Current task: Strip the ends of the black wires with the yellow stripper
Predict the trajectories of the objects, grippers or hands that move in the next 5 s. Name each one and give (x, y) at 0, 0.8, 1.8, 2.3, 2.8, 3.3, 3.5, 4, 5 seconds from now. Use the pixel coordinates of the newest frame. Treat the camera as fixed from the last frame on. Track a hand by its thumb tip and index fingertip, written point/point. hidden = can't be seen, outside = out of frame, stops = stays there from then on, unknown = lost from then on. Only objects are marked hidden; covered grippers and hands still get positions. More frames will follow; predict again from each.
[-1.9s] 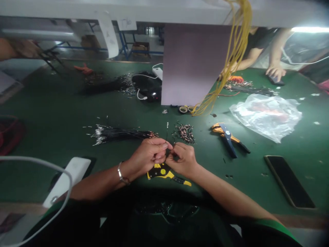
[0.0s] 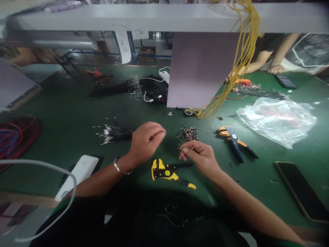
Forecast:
yellow and black wire stripper: (169, 174) (169, 174) (169, 174) (169, 174) (173, 170) (193, 152) (193, 151) (194, 155) (187, 156)
single thin black wire: hidden (176, 150) (179, 158) (172, 148) (167, 145) (167, 158) (168, 157) (169, 158) (167, 161)
left hand: (164, 134)/(166, 133) (173, 151)/(174, 156) (176, 159)/(175, 167) (170, 148)/(171, 151) (169, 143)/(167, 147) (171, 142)/(168, 146) (171, 142)/(167, 145) (172, 143)/(169, 146) (171, 145)/(169, 147)
right hand: (183, 149)/(182, 150) (181, 153)/(178, 154) (185, 155)/(183, 161) (179, 164)/(178, 158) (181, 175)/(175, 164) (202, 166)/(189, 155) (200, 170)/(187, 153) (195, 172)/(188, 156) (187, 170)/(184, 162)

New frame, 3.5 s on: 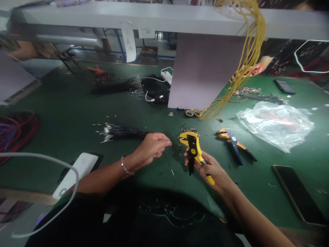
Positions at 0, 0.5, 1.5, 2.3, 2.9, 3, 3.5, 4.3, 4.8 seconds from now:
yellow and black wire stripper: (194, 152) (196, 156) (188, 156) (187, 158) (187, 160) stops
single thin black wire: (169, 157) (170, 159) (168, 162) (164, 166) (162, 167) (161, 166) (161, 167) (160, 162) (160, 159)
left hand: (172, 142)/(168, 146) (173, 143)/(170, 147) (172, 145)/(170, 148) (171, 149)/(170, 151) (169, 151)/(167, 151) (169, 151)/(167, 152) (169, 151)/(167, 154) (170, 150)/(169, 152) (170, 149)/(168, 149)
right hand: (200, 171)/(188, 154) (195, 173)/(188, 157) (187, 171)/(184, 162) (187, 174)/(183, 165) (187, 177)/(183, 169) (187, 176)/(184, 170) (186, 177)/(184, 172) (185, 179)/(186, 175) (185, 179)/(185, 175)

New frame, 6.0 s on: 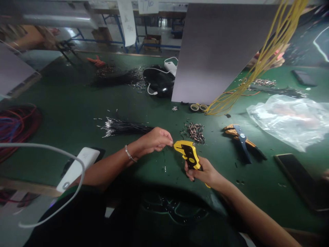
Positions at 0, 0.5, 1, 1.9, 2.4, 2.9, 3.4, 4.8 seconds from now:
yellow and black wire stripper: (191, 158) (191, 158) (191, 158) (191, 157) (192, 156) (195, 154) (196, 154) (204, 149)
single thin black wire: (164, 154) (164, 154) (164, 154) (165, 153) (166, 152) (168, 153) (169, 153) (170, 151)
left hand: (172, 144)/(171, 144) (173, 144)/(171, 144) (173, 144)/(171, 143) (173, 144)/(171, 143) (173, 143)/(171, 142) (174, 144)/(172, 143) (175, 144)/(173, 143) (170, 140)/(178, 137)
right hand: (187, 173)/(188, 169) (186, 172)/(188, 169) (187, 173)/(188, 169) (189, 172)/(188, 167) (188, 171)/(188, 167) (192, 172)/(190, 166) (193, 171)/(190, 165) (201, 167)/(198, 162)

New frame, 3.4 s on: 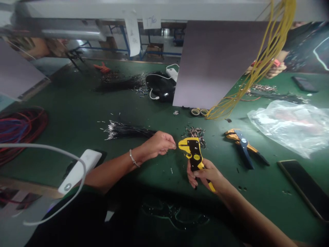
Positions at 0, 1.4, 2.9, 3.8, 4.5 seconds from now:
yellow and black wire stripper: (196, 158) (205, 153) (190, 159) (200, 154) (179, 170)
single thin black wire: (170, 156) (171, 154) (170, 132) (165, 125) (166, 127)
left hand: (176, 147)/(174, 146) (172, 143)/(179, 141) (176, 135)/(177, 139) (170, 126)/(170, 131) (168, 127)/(171, 131)
right hand: (194, 175)/(191, 169) (202, 171)/(199, 165) (191, 179)/(186, 168) (196, 170)/(192, 159) (186, 174)/(181, 162)

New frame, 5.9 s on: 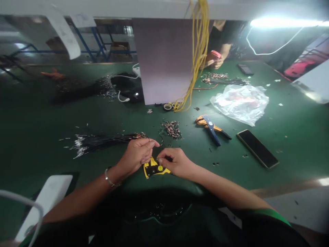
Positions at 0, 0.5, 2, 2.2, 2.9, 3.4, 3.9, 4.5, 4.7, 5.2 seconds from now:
yellow and black wire stripper: (160, 169) (160, 169) (160, 169) (160, 169) (170, 164) (180, 156) (168, 181) (166, 169) (168, 159) (171, 155)
single thin black wire: (150, 139) (149, 137) (148, 139) (144, 134) (136, 129) (133, 126) (132, 126) stops
left hand: (156, 143)/(157, 147) (157, 143)/(158, 147) (155, 141)/(157, 146) (151, 137)/(152, 142) (143, 131)/(146, 136) (141, 129)/(143, 133) (141, 129)/(143, 133) stops
right hand: (161, 160)/(159, 163) (162, 161)/(161, 164) (161, 160)/(160, 162) (161, 171)/(160, 164) (179, 169)/(174, 162) (179, 177)/(169, 160) (176, 217)/(156, 198) (168, 195)/(153, 179) (168, 181)/(155, 167) (170, 174)/(160, 161)

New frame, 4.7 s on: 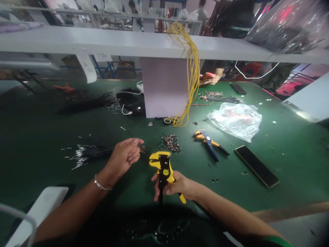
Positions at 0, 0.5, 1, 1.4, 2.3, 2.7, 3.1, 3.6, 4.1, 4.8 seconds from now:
single thin black wire: (132, 137) (132, 139) (136, 141) (139, 143) (140, 144) stops
left hand: (140, 141)/(142, 144) (140, 142)/(142, 145) (143, 145)/(145, 149) (146, 147)/(147, 151) (146, 148)/(148, 153) stops
right hand: (166, 197)/(154, 181) (168, 190)/(159, 175) (167, 197)/(156, 181) (162, 196)/(155, 186) (160, 193)/(160, 188) (160, 191)/(162, 187) (159, 190)/(163, 188) (162, 189)/(164, 185) (168, 185)/(168, 183) (162, 181)/(165, 177)

